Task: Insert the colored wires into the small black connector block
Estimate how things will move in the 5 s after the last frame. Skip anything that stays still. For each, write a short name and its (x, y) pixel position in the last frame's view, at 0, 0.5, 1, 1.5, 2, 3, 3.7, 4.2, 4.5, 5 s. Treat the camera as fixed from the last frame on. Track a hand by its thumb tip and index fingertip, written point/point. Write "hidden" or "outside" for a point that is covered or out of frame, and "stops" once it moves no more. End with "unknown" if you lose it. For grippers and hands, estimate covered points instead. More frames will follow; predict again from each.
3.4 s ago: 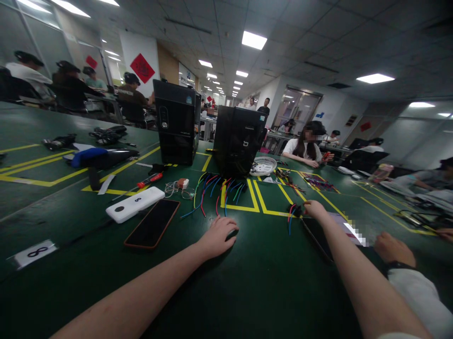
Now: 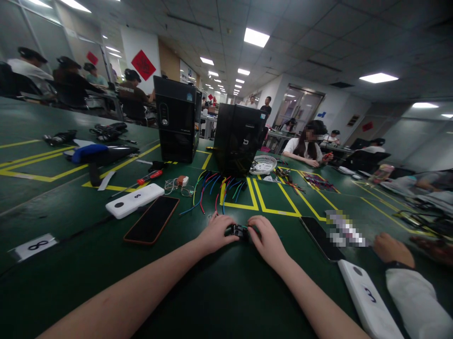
left hand: (238, 239)/(236, 228) (237, 237)/(236, 226) (237, 238)/(237, 226) (239, 241)/(239, 229) (240, 241)/(239, 228) (238, 237)/(237, 226) (235, 232)/(237, 220) (240, 243)/(242, 229) (240, 244)/(243, 230) (240, 243)/(246, 224)
right hand: (250, 230)/(245, 229) (250, 230)/(244, 227) (249, 230)/(244, 228) (247, 228)/(246, 229) (253, 222)/(252, 225) (251, 236)/(243, 235) (248, 249)/(241, 249) (252, 232)/(243, 225) stops

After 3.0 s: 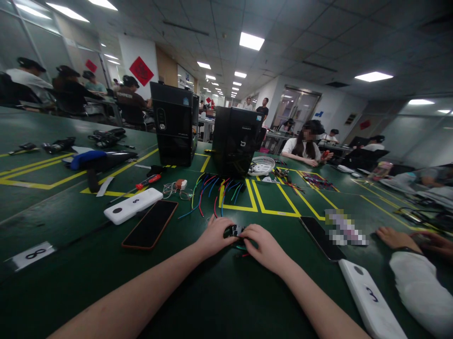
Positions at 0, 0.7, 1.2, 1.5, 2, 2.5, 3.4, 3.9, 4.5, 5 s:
left hand: (237, 239)/(235, 227) (233, 234)/(235, 221) (238, 245)/(241, 230) (239, 246)/(241, 231) (238, 245)/(244, 225) (237, 239)/(243, 224) (236, 238)/(239, 225) (240, 245)/(243, 234) (234, 236)/(238, 223) (230, 232)/(237, 220)
right hand: (249, 237)/(241, 237) (246, 251)/(239, 251) (250, 233)/(241, 227) (249, 234)/(240, 228) (249, 234)/(240, 230) (240, 255)/(238, 252) (246, 237)/(243, 240) (245, 234)/(244, 235) (246, 256)/(245, 253) (254, 244)/(252, 245)

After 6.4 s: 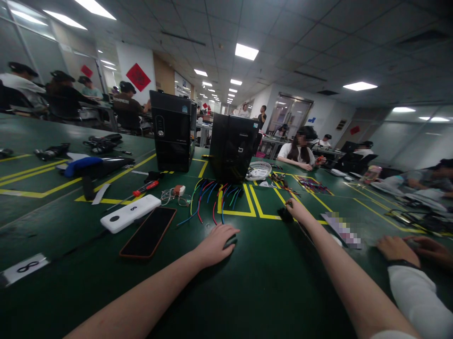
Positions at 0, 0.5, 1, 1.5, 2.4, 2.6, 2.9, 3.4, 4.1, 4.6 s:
right hand: (287, 206)/(285, 204) (287, 210)/(283, 208) (287, 209)/(284, 207) (287, 210)/(285, 209) (296, 205)/(296, 208) (295, 207)/(293, 207) (293, 208)/(292, 207) (292, 210)/(289, 211) stops

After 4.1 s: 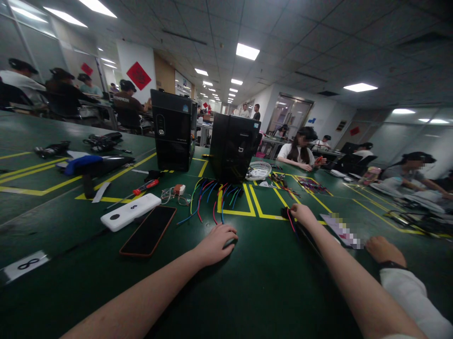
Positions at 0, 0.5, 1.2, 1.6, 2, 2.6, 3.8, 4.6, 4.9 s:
black connector block with red and blue wires: (286, 213) (285, 213) (285, 212) (274, 215) (236, 239) (233, 240) (235, 239) (235, 240) (232, 241)
left hand: (234, 245)/(240, 241) (235, 246)/(240, 241) (234, 246)/(240, 241) (235, 245)/(240, 236) (238, 250)/(240, 229) (238, 250)/(236, 238) stops
right hand: (292, 211)/(290, 212) (290, 212)/(289, 212) (290, 210)/(289, 213) (278, 217)/(275, 218) (248, 246)/(240, 240) (241, 244)/(237, 244) (246, 245)/(242, 240) (241, 244)/(237, 237) (236, 235)/(236, 237)

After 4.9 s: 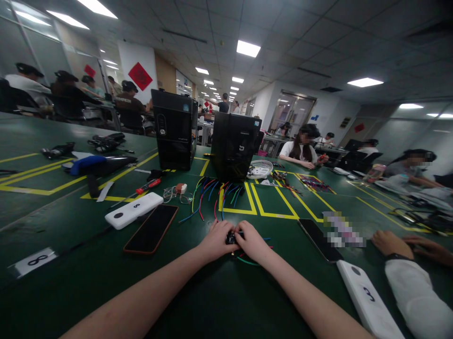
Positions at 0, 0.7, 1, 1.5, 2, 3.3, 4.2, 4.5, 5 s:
black connector block with red and blue wires: (232, 238) (231, 233) (233, 236) (264, 200) (262, 195) stops
black connector block with white label: (237, 186) (237, 186) (237, 186) (237, 186) (237, 186) (228, 230) stops
blue wire: hidden hidden hidden hidden hidden (290, 263) (278, 238) stops
left hand: (239, 246)/(235, 235) (234, 236)/(237, 220) (231, 227)/(234, 215) (232, 230)/(235, 218) (233, 235)/(237, 221) (231, 237)/(234, 226) stops
right hand: (237, 232)/(237, 234) (239, 267)/(232, 241) (240, 251)/(234, 235) (263, 203)/(264, 199) (242, 192)/(245, 185) (233, 233)/(232, 229) (250, 214)/(247, 208) (239, 229)/(238, 228) (241, 236)/(237, 235)

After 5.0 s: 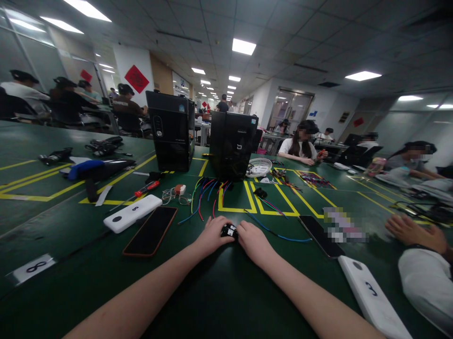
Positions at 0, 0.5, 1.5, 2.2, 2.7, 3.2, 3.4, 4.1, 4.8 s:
green wire: hidden hidden hidden hidden hidden (253, 243) (252, 243) (266, 254) hidden
right hand: (240, 235)/(237, 235) (239, 235)/(238, 237) (239, 233)/(241, 236) (232, 226)/(236, 230) (232, 224)/(234, 228) (231, 225)/(230, 232) (232, 225)/(231, 230) (238, 227)/(241, 232) (236, 229)/(239, 236)

